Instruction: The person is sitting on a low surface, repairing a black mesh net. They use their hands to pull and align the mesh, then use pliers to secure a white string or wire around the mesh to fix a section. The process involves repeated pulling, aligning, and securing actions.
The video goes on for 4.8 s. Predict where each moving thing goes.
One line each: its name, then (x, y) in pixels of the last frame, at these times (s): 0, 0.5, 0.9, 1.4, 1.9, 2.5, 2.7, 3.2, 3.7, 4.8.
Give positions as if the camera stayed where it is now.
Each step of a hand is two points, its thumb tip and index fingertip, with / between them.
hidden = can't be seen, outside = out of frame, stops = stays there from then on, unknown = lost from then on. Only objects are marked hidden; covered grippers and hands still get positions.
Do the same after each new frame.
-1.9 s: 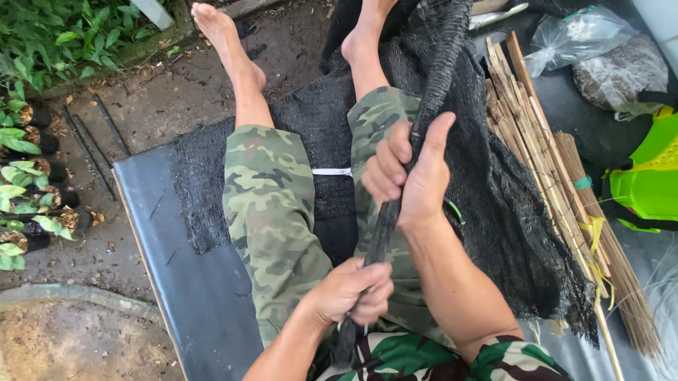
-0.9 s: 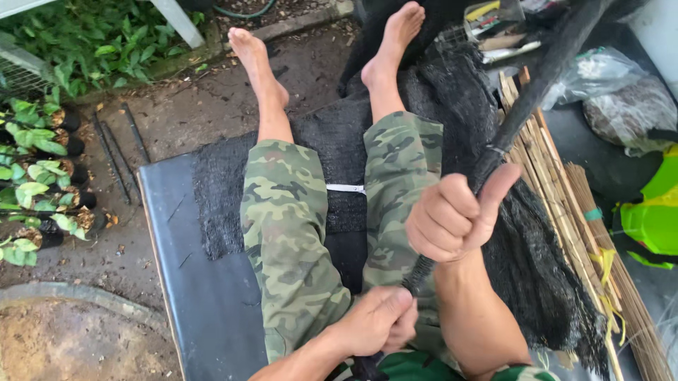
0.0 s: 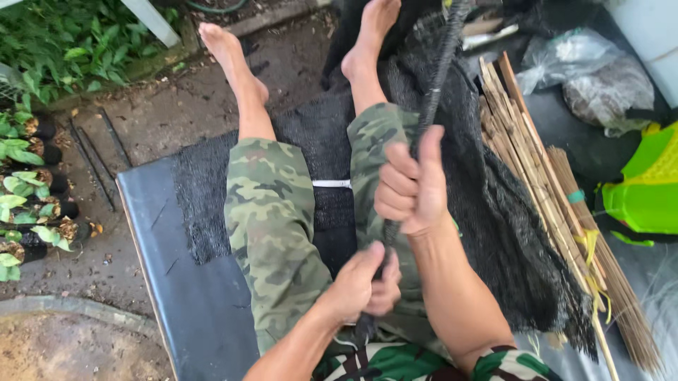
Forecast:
black mesh-wrapped stick: (427, 116) (442, 123) (436, 119) (433, 110) (403, 100) (392, 99) (414, 93) (396, 89) (383, 88) (240, 110)
left hand: (379, 240)/(390, 274) (369, 247)/(377, 258) (371, 248)/(371, 255) (357, 241)/(355, 254) (345, 231)/(358, 258) (347, 221)/(358, 247) (348, 217)/(358, 243) (348, 208)/(356, 225) (361, 233)/(370, 256) (289, 147)/(306, 174)
right hand: (435, 125)/(413, 172) (432, 140)/(410, 181) (417, 148)/(404, 185) (401, 145)/(390, 181) (383, 119)/(376, 160) (380, 120)/(379, 164) (396, 112)/(386, 155) (372, 127)/(371, 168) (362, 150)/(368, 186) (316, 216)/(324, 223)

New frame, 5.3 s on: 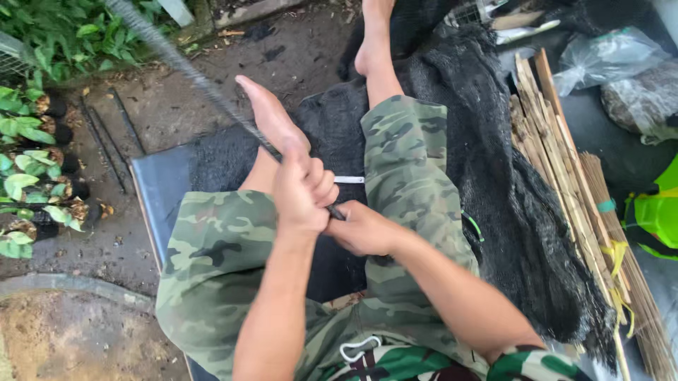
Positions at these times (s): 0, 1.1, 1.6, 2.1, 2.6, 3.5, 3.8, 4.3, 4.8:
black mesh-wrapped stick: (217, 101) (203, 110) (197, 112) (185, 108) (156, 124) (149, 187) (193, 270) (231, 275) (232, 273)
left hand: (288, 140)/(303, 170) (288, 162)/(313, 189) (290, 156)/(303, 192) (284, 161)/(303, 189) (292, 168)/(306, 190) (330, 200)/(319, 204) (353, 251)/(337, 227) (351, 231)/(337, 228) (351, 234)/(346, 220)
right hand: (326, 220)/(336, 224) (328, 230)/(337, 238) (329, 237)/(347, 241) (328, 227)/(333, 232) (331, 223)/(341, 227) (342, 211)/(345, 219) (343, 241)/(347, 239) (380, 197)/(369, 197) (358, 227)/(353, 221)

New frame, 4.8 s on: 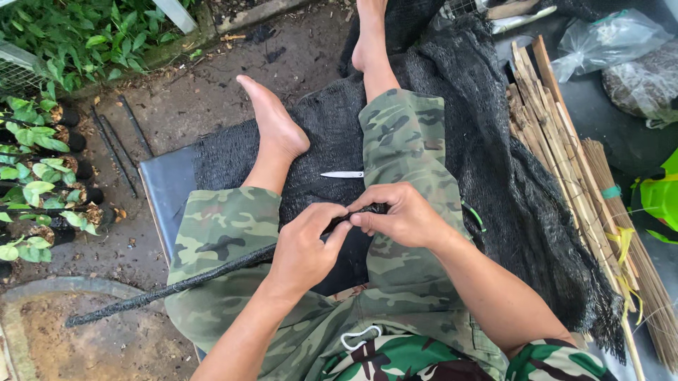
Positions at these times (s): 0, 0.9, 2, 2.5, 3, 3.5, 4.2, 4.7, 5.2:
black mesh-wrapped stick: (231, 268) (300, 269) (362, 182) (362, 193) (355, 202) (341, 216) (263, 291) (353, 171) (337, 162)
thin silver wire: hidden hidden hidden hidden (605, 331) (603, 326) (596, 329) (572, 333) (352, 173)
left hand: (347, 226)/(342, 213) (370, 242)/(372, 225) (365, 197)/(361, 185) (364, 207)/(363, 199) (367, 210)/(364, 202) (367, 212)/(359, 193) (355, 192)/(354, 176) (354, 184)/(347, 171) (340, 170)/(338, 163)
right hand: (355, 219)/(350, 214) (384, 214)/(374, 204) (559, 213)/(555, 204) (374, 211)/(371, 203) (375, 196)/(375, 189) (377, 199)/(371, 189) (355, 191)/(362, 178) (364, 182)/(370, 179) (362, 185)/(367, 181)

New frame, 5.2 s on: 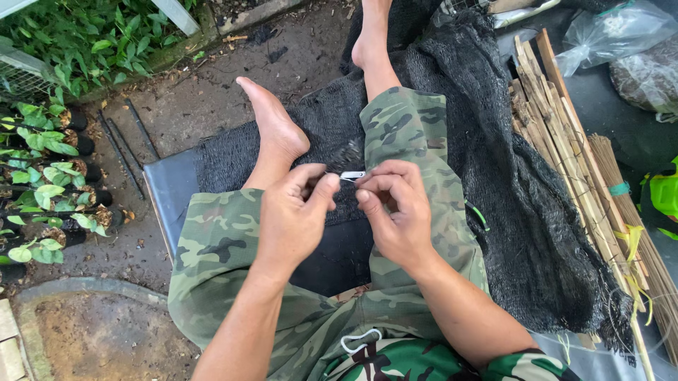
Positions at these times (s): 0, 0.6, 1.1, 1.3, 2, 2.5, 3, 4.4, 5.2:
black mesh-wrapped stick: (334, 169) (343, 171) (348, 177) (348, 175) (348, 175) (351, 172) (358, 175) (349, 175) (354, 198)
green and black pliers: (477, 216) (477, 216) (477, 216) (482, 211) (500, 196) (431, 246) (379, 245) (360, 223) (366, 233)
thin silver wire: (349, 180) (581, 334) (395, 217) (406, 227) (416, 245) (394, 207) (429, 246) (431, 251) (432, 254)
black mesh net sheet: (498, 180) (498, 180) (498, 180) (498, 180) (479, 150) (478, 152) (479, 159) stops
left hand: (336, 178)/(336, 170) (342, 183)/(340, 179) (346, 188)/(345, 185) (342, 190)/(347, 185) (347, 190)/(352, 187) (352, 184)/(353, 185) (360, 187)/(358, 187) (351, 185)/(346, 178) (356, 209)/(351, 202)
right hand: (359, 192)/(364, 188) (352, 187)/(354, 186) (390, 186)/(384, 183) (450, 188)/(453, 184) (489, 191)/(489, 177) (426, 261)/(409, 223) (371, 253)/(356, 236) (353, 232)/(346, 233) (352, 241)/(350, 243)

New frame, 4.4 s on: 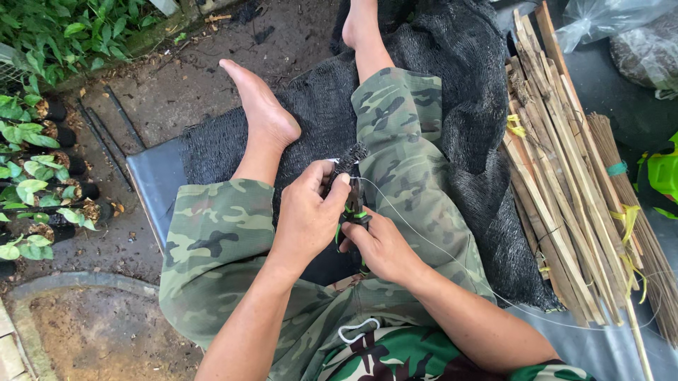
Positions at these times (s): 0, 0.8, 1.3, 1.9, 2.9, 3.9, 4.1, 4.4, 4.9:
black mesh-wrapped stick: (342, 166) (347, 191) (345, 188) (349, 169) (338, 178) (339, 180) (345, 188) (358, 208) (359, 214)
green and black pliers: (356, 215) (363, 225) (361, 223) (358, 208) (363, 226) (369, 234) (381, 240) (393, 245) (401, 232)
left hand: (344, 177)/(338, 170) (349, 203)/(344, 195) (348, 197)/(339, 186) (351, 175)/(344, 174) (342, 192)/(342, 189) (343, 194)/(343, 189) (346, 204)/(349, 193) (356, 226)/(359, 221) (357, 227)/(355, 219)
right hand: (349, 225)/(342, 225) (348, 234)/(346, 236) (349, 232)/(347, 238) (352, 216)/(337, 229) (358, 240)/(347, 232) (356, 254)/(366, 255) (370, 268)/(374, 257) (393, 279)/(391, 258) (414, 251)/(406, 232)

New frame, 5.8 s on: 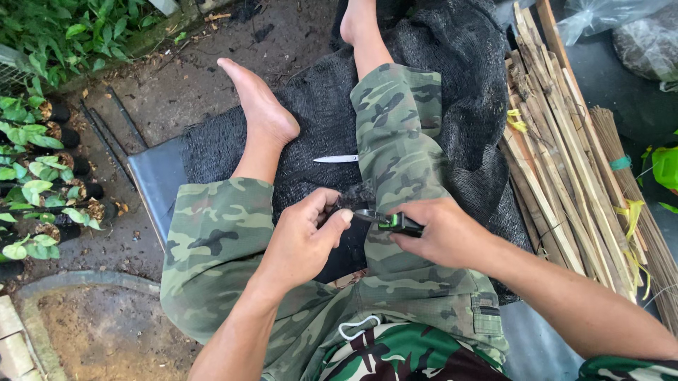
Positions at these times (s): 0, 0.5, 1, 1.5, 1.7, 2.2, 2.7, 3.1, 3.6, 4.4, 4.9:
black mesh-wrapped stick: (347, 199) (344, 200) (342, 196) (343, 196) (344, 195) (344, 195) (342, 195) (342, 196) (341, 194) (321, 187) (322, 193)
green and black pliers: (394, 222) (391, 229) (390, 219) (393, 220) (395, 225) (389, 216) (390, 218) (388, 216) (389, 211) (397, 201) (403, 206)
left hand: (346, 215)/(344, 210) (342, 214)/(344, 205) (340, 213)/(342, 204) (340, 211)/(341, 206) (340, 212)/(342, 206) (337, 208)/(341, 206) (339, 209)/(344, 205) (336, 209)/(342, 205) (335, 208)/(340, 204) (325, 207)/(325, 193) (336, 210)/(338, 191)
right hand: (392, 241)/(385, 218) (390, 248)/(415, 227) (399, 233)/(391, 196) (399, 240)/(409, 208) (393, 241)/(421, 221) (397, 233)/(390, 201) (391, 235)/(403, 200) (393, 227)/(406, 211) (402, 226)/(406, 210) (405, 222)/(403, 192) (399, 231)/(407, 210)

